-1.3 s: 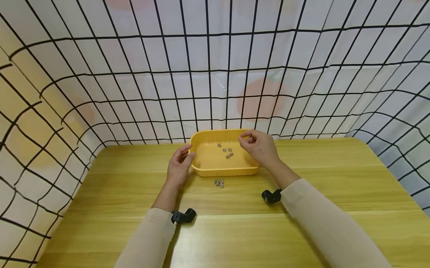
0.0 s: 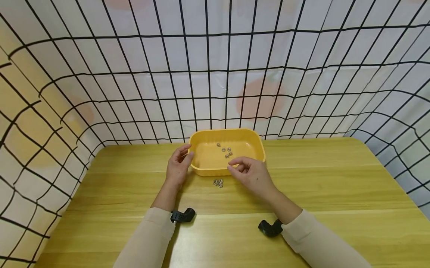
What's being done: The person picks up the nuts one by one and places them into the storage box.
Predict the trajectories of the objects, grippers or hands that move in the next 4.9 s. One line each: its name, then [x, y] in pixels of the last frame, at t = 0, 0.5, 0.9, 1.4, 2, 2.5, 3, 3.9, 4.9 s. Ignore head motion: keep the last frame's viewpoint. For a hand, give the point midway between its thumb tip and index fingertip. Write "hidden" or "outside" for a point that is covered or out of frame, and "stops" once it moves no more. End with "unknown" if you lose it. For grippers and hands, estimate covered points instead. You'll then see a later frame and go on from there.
small silver metal nut: [221, 182] [221, 182] [221, 182] [221, 182] [221, 182] [220, 183] [221, 184] [224, 182] [234, 169]
right hand: [231, 168] [230, 174] [229, 182] [226, 184] [224, 183] [221, 185] [222, 186] [225, 185] [235, 172]

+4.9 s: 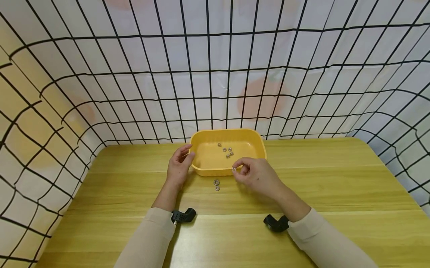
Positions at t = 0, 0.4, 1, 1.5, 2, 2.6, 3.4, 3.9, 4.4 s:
small silver metal nut: [234, 170] [238, 162] [238, 150] [235, 147] [234, 148] [237, 166] stops
right hand: [236, 172] [240, 165] [240, 151] [236, 149] [236, 149] [236, 147] [228, 157] [226, 171] [225, 182]

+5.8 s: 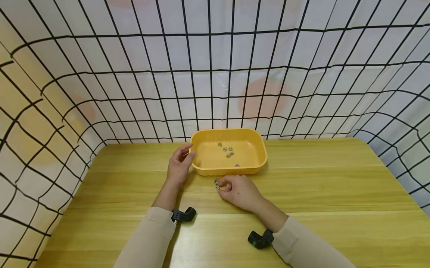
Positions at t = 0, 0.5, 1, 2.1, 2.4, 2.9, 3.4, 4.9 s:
small silver metal nut: [218, 188] [217, 188] [217, 188] [218, 181] [226, 173] [236, 161] [237, 150] [225, 148]
right hand: [221, 190] [220, 189] [219, 190] [222, 183] [228, 176] [238, 163] [240, 152] [228, 149]

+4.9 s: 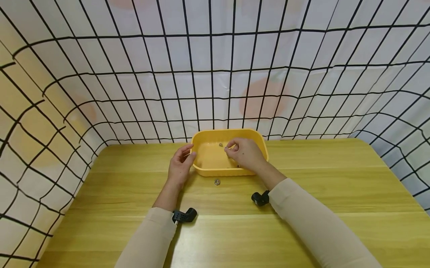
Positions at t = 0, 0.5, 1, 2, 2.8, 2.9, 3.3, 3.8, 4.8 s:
small silver metal nut: [226, 149] [227, 150] [226, 149] [211, 156] stops
right hand: [229, 150] [229, 150] [229, 150] [228, 145] [226, 156] [226, 158] [221, 175] [225, 185] [217, 185]

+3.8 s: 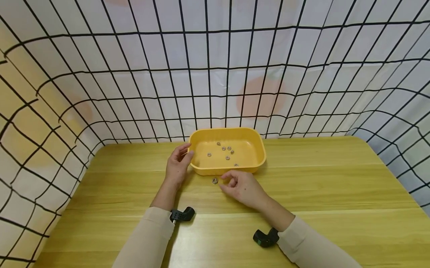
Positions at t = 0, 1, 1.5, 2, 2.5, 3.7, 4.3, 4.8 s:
larger silver metal nut: [215, 181] [214, 182] [214, 183] [213, 185] [215, 184] [232, 167] [237, 157] [234, 150]
right hand: [223, 184] [215, 184] [215, 185] [215, 187] [217, 185] [234, 170] [239, 160] [237, 152]

